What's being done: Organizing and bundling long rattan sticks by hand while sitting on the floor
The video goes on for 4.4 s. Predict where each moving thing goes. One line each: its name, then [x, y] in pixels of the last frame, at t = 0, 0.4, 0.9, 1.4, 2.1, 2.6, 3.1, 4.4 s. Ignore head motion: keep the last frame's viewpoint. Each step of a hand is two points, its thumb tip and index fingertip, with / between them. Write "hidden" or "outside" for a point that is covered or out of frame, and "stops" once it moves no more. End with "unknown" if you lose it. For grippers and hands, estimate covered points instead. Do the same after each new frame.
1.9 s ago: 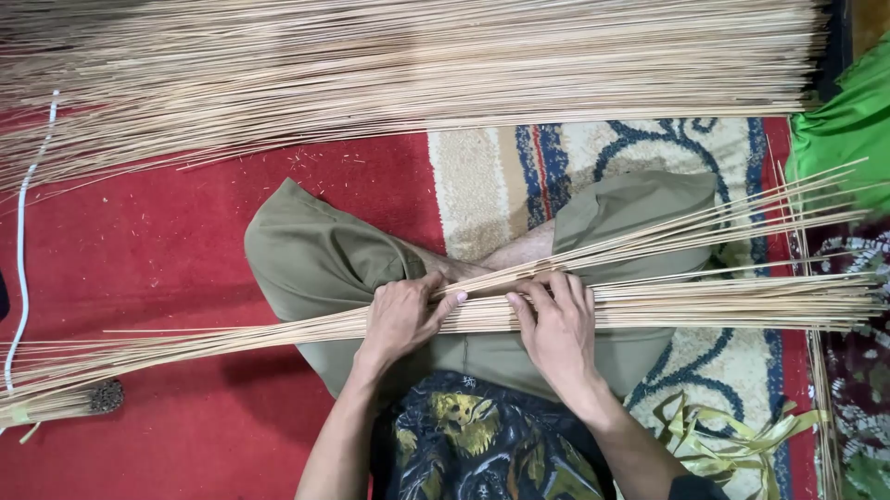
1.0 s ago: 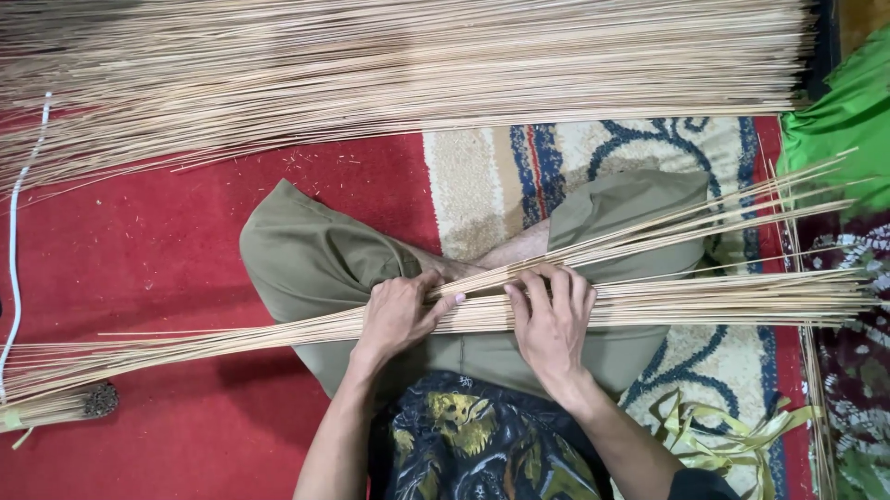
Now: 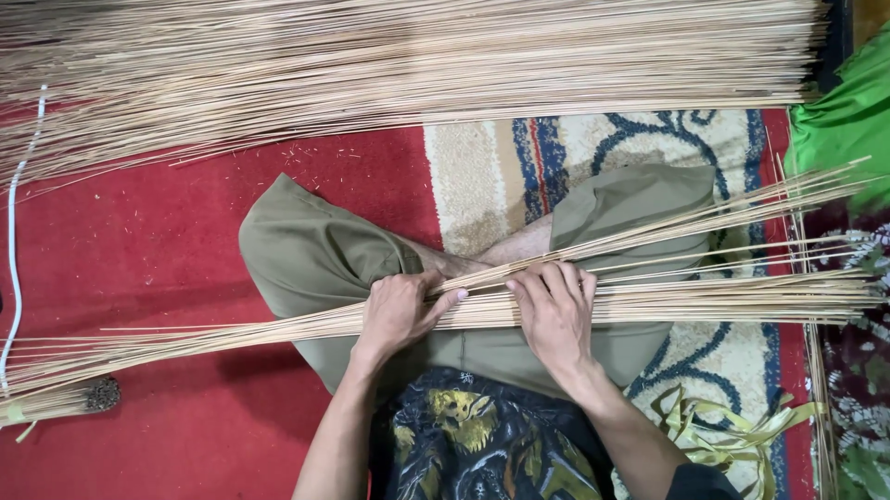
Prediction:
right hand: [508, 280]/[511, 281] [512, 293]/[514, 293] [506, 281]/[509, 282] [513, 293]/[518, 296] [506, 281]/[516, 275] [511, 298]/[510, 297] [508, 289]/[510, 288] [510, 286]/[515, 286]

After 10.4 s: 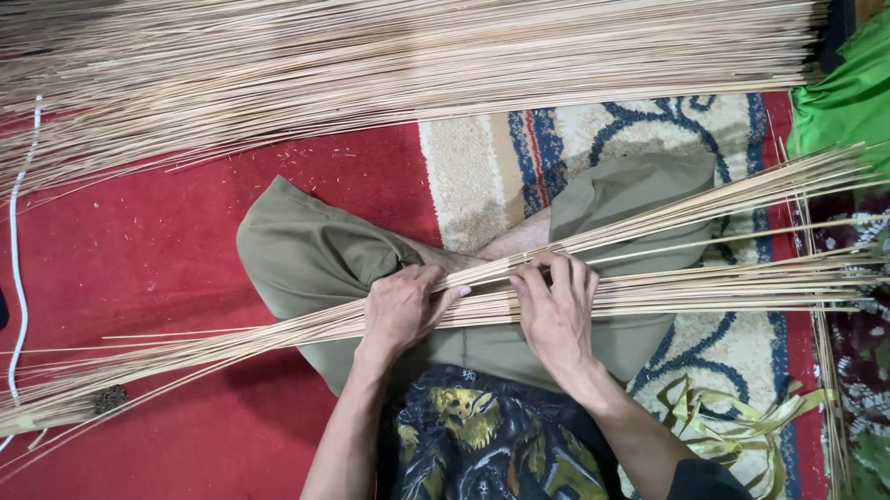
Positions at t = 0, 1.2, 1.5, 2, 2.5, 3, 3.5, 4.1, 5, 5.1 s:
left hand: [461, 290]/[436, 287] [459, 294]/[439, 291] [457, 289]/[449, 273] [471, 299]/[447, 277] [463, 286]/[446, 276] [475, 305]/[446, 274] [464, 290]/[447, 282] [470, 297]/[448, 271] [460, 291]/[448, 282] [460, 291]/[447, 280]
right hand: [510, 277]/[517, 275] [509, 281]/[514, 279] [511, 294]/[516, 295] [510, 293]/[515, 291] [505, 291]/[513, 288] [505, 303]/[509, 305] [502, 289]/[507, 286] [506, 305]/[511, 308] [501, 292]/[507, 289] [503, 292]/[508, 290]

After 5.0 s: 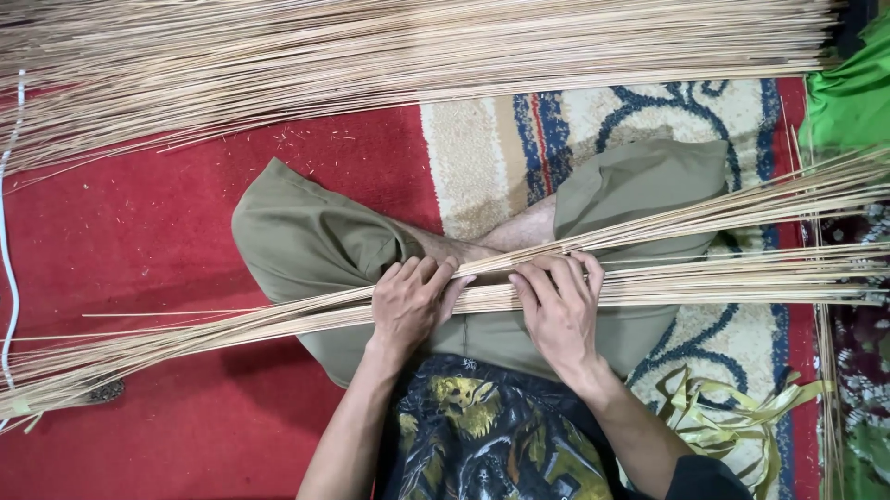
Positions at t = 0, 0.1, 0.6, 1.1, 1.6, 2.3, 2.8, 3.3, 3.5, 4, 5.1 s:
left hand: [465, 271]/[453, 261] [465, 271]/[452, 260] [480, 286]/[455, 258] [475, 279]/[453, 267] [477, 284]/[451, 266] [472, 279]/[447, 277] [483, 294]/[448, 271] [473, 279]/[446, 275] [468, 275]/[447, 272] [477, 284]/[452, 257] [475, 282]/[453, 255]
right hand: [508, 274]/[514, 270] [510, 274]/[515, 272] [509, 293]/[513, 291] [511, 279]/[512, 279] [512, 293]/[517, 293] [514, 279]/[517, 277] [506, 290]/[510, 291] [508, 282]/[512, 278] [505, 290]/[510, 288] [509, 287]/[511, 283] [499, 286]/[506, 285]

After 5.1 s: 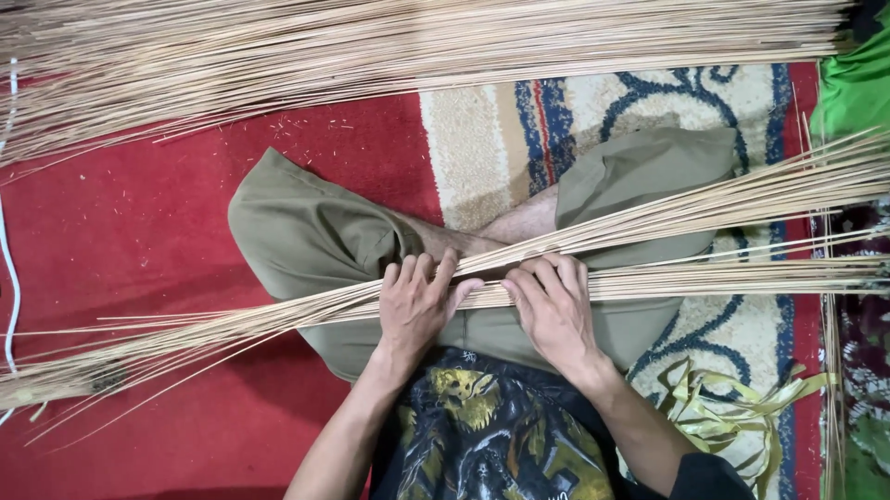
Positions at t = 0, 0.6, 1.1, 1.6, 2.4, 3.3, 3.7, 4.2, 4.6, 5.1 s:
left hand: [476, 275]/[453, 250] [472, 272]/[449, 265] [482, 284]/[452, 254] [473, 275]/[447, 264] [481, 278]/[449, 257] [477, 275]/[448, 256] [473, 265]/[446, 261] stops
right hand: [500, 279]/[507, 278] [508, 274]/[516, 271] [503, 286]/[509, 289] [504, 278]/[509, 269] [506, 277]/[509, 276] [510, 270]/[514, 270] [505, 276]/[508, 273] [508, 278]/[509, 277] [506, 267]/[511, 259] [509, 274]/[516, 276]

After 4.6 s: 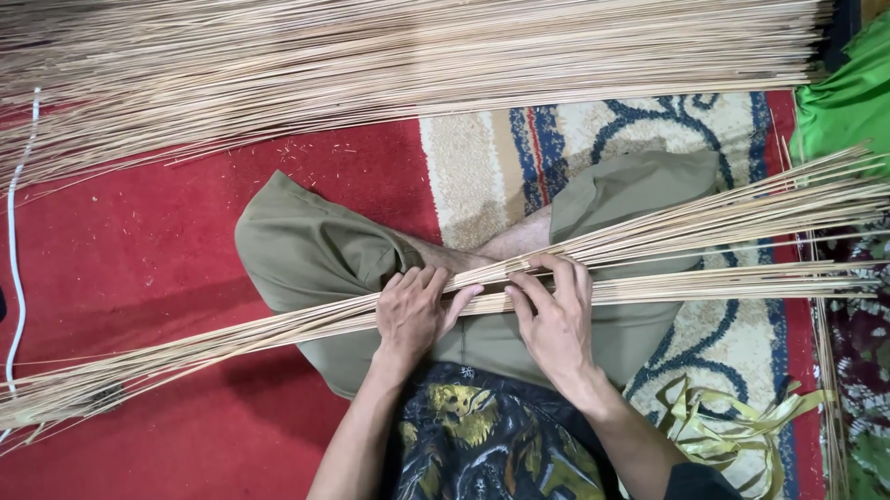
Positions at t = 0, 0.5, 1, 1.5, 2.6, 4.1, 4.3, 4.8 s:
right hand: [505, 287]/[510, 279] [507, 294]/[514, 296] [506, 285]/[511, 280] [506, 295]/[513, 295] [505, 296]/[511, 294] [508, 287]/[513, 282] [507, 299]/[509, 295] [504, 296]/[510, 295]

